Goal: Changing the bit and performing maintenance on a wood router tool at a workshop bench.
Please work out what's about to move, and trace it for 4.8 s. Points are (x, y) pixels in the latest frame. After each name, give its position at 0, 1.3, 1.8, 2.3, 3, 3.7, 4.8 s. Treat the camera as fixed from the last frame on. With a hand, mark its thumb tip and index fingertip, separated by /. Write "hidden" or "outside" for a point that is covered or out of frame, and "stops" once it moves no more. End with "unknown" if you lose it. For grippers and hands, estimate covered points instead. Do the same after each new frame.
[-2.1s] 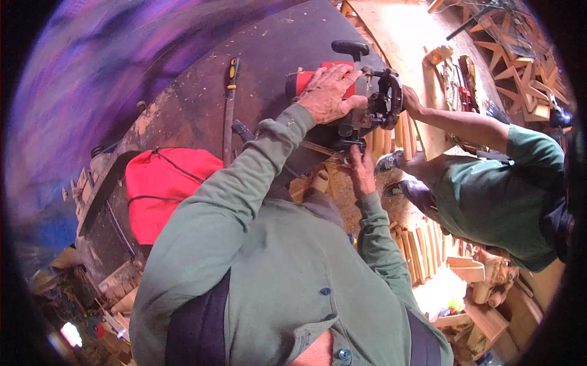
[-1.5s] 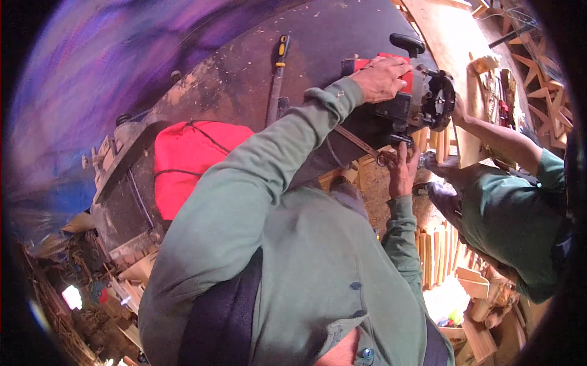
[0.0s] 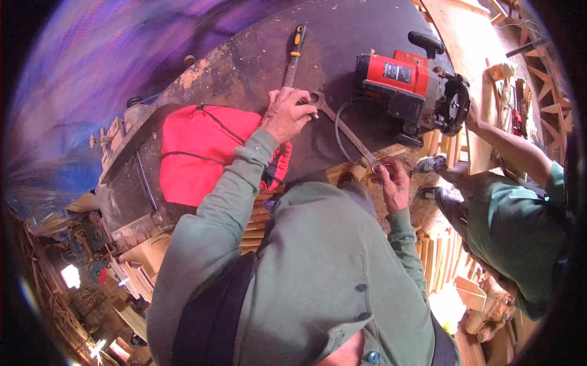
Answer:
small metal router bit: (314, 114) (410, 169) (417, 179) (413, 179) (413, 175) (413, 173) (418, 174)
left hand: (308, 118)/(314, 111) (396, 175)/(395, 166) (403, 176)/(405, 171) (412, 164)/(418, 155) (414, 166)/(419, 159) (414, 163)/(418, 156) (417, 166)/(426, 158)
right hand: (381, 167)/(381, 160) (417, 175)/(412, 160) (420, 181)/(413, 173) (414, 183)/(410, 175) (413, 183)/(411, 176) (411, 182)/(413, 176) (412, 182)/(424, 179)

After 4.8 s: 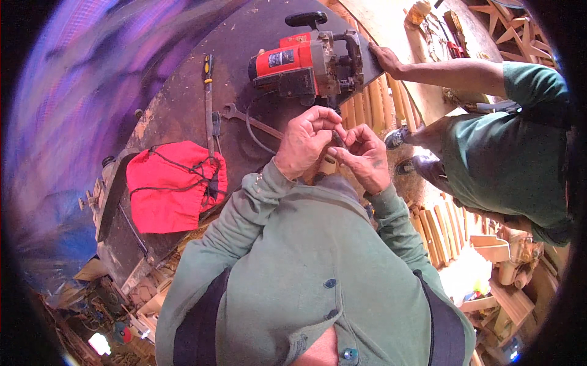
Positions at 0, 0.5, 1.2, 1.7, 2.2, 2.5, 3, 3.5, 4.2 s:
small metal router bit: (337, 140) (338, 135) (297, 146) (244, 160) (186, 183) (190, 169) (186, 186) hidden hidden
red drawstring bag with dark lining: (175, 186) (175, 186) (175, 186) (170, 182) (156, 187) (152, 182) (144, 183) (152, 182) (158, 184)
left hand: (331, 133)/(338, 121) (332, 129)/(338, 118) (293, 133)/(297, 136) (203, 200)/(190, 191) (163, 178)/(162, 175) (135, 172)/(134, 164) (132, 175)/(130, 160) (131, 186)/(129, 171) (133, 195)/(131, 179)
right hand: (333, 150)/(348, 144) (337, 146)/(350, 141) (300, 149)/(303, 146) (247, 165)/(251, 164) (190, 186)/(193, 181) (195, 173)/(199, 169) (189, 192)/(196, 185) (192, 196)/(184, 189) (184, 199)/(177, 196)

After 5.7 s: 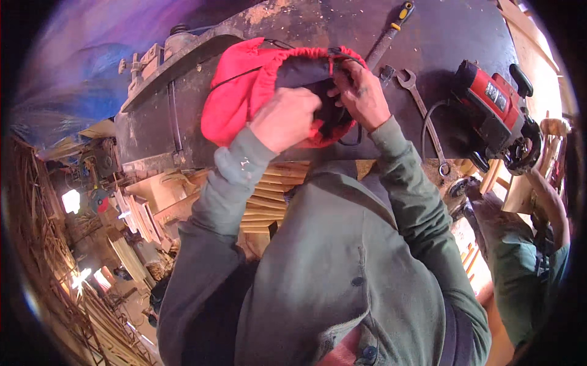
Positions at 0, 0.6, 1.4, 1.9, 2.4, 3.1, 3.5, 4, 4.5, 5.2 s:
small metal router bit: hidden (316, 101) (300, 88) (312, 70) (329, 61) (349, 73) (349, 73) (320, 91) (324, 91) (331, 87)
red drawstring bag with dark lining: (280, 93) (276, 96) (260, 97) (263, 96) (260, 99) (265, 95) stops
left hand: (305, 110)/(314, 106) (278, 90)/(276, 67) (227, 103)/(236, 85) (255, 104)/(253, 80) (243, 117)/(249, 88) (290, 101)/(291, 68) (283, 106)/(287, 96) (258, 127)/(262, 115) (292, 107)/(287, 94) (308, 94)/(309, 84)
right hand: (340, 77)/(337, 70) (322, 104)/(321, 96) (293, 102)/(289, 90) (300, 83)/(301, 74) (312, 72)/(314, 67) (334, 79)/(346, 70) (334, 83)/(339, 76) (314, 98)/(313, 89) (312, 101)/(314, 100) (316, 95)/(318, 89)

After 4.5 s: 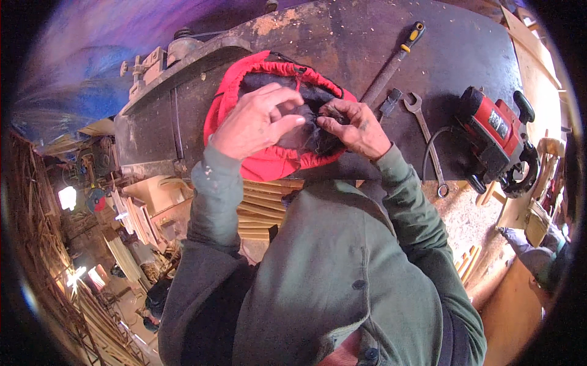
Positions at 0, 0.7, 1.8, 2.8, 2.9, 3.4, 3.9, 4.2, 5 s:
small metal router bit: (332, 113) (340, 111) (340, 109) (309, 113) (304, 119) hidden hidden hidden hidden
red drawstring bag with dark lining: (278, 114) (278, 116) (279, 116) (280, 116) (280, 116) (280, 116) (281, 116) (282, 116) (292, 122)
left hand: (300, 129)/(296, 115) (317, 116)/(318, 106) (281, 139)/(284, 131) (281, 128)/(283, 122) (281, 128)/(283, 121) (285, 133)/(287, 128) (307, 133)/(307, 127) (303, 133)/(304, 124) (288, 133)/(290, 120)
right hand: (320, 123)/(321, 121) (325, 118)/(327, 111) (330, 119)/(328, 101) (310, 123)/(303, 111) (309, 128)/(303, 117) (304, 145)/(300, 136) (327, 137)/(321, 130) (329, 138)/(320, 131) (309, 131)/(313, 125)

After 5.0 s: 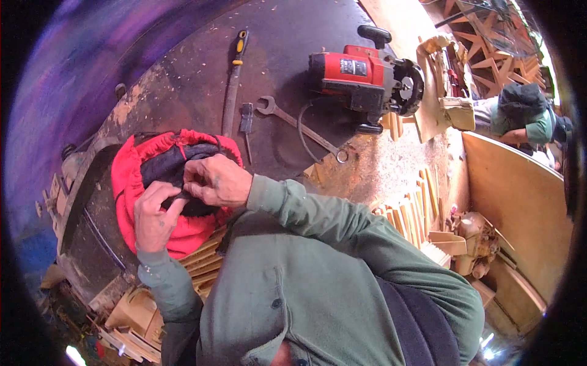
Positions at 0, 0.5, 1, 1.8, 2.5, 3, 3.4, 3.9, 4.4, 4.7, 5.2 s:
red and black plunge router: (365, 81) (365, 81) (365, 81) (365, 81) (365, 81) (365, 81) (344, 80) (348, 81) (372, 86) (404, 89) (422, 95)
red drawstring bag with dark lining: (174, 190) (176, 191) (192, 185) stops
left hand: (178, 201)/(172, 190) (161, 207)/(158, 193) (225, 164)/(225, 140) (324, 153)/(322, 140) (306, 138)/(302, 132) (281, 114)/(290, 118) (292, 119)/(326, 126) (318, 120)/(353, 119) (358, 122)/(372, 122) (370, 112)/(373, 105) (393, 82)/(393, 75)
right hand: (192, 189)/(193, 182) (225, 161)/(229, 155) (327, 174)/(326, 171) (356, 200)/(355, 199) (420, 134)/(416, 135) (349, 34)/(351, 19) (345, 47)/(348, 36) (348, 44)/(354, 37) (383, 53)/(390, 50) (434, 68)/(438, 72) (451, 109)/(450, 115)

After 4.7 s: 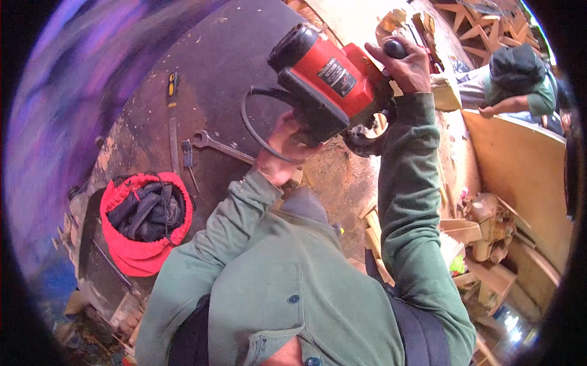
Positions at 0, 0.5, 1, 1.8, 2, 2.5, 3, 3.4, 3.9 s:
red and black plunge router: (335, 84) (363, 84) (367, 108) (343, 99) (335, 97) (348, 95) (350, 105) (359, 93) (354, 109)
left hand: (293, 123)/(302, 112) (315, 81)/(317, 72) (323, 67)/(320, 81) (305, 60)/(301, 61) (306, 57)/(303, 57) (324, 60)/(316, 61) (319, 59)/(315, 55) (324, 58)/(316, 56) (320, 68)/(318, 66)
right hand: (365, 48)/(378, 51) (409, 91)/(410, 98) (403, 126)/(405, 130) (371, 134)/(382, 134) (368, 140)/(383, 137) (449, 133)/(446, 119) (372, 26)/(376, 27) (422, 17)/(416, 21) (370, 35)/(371, 39)

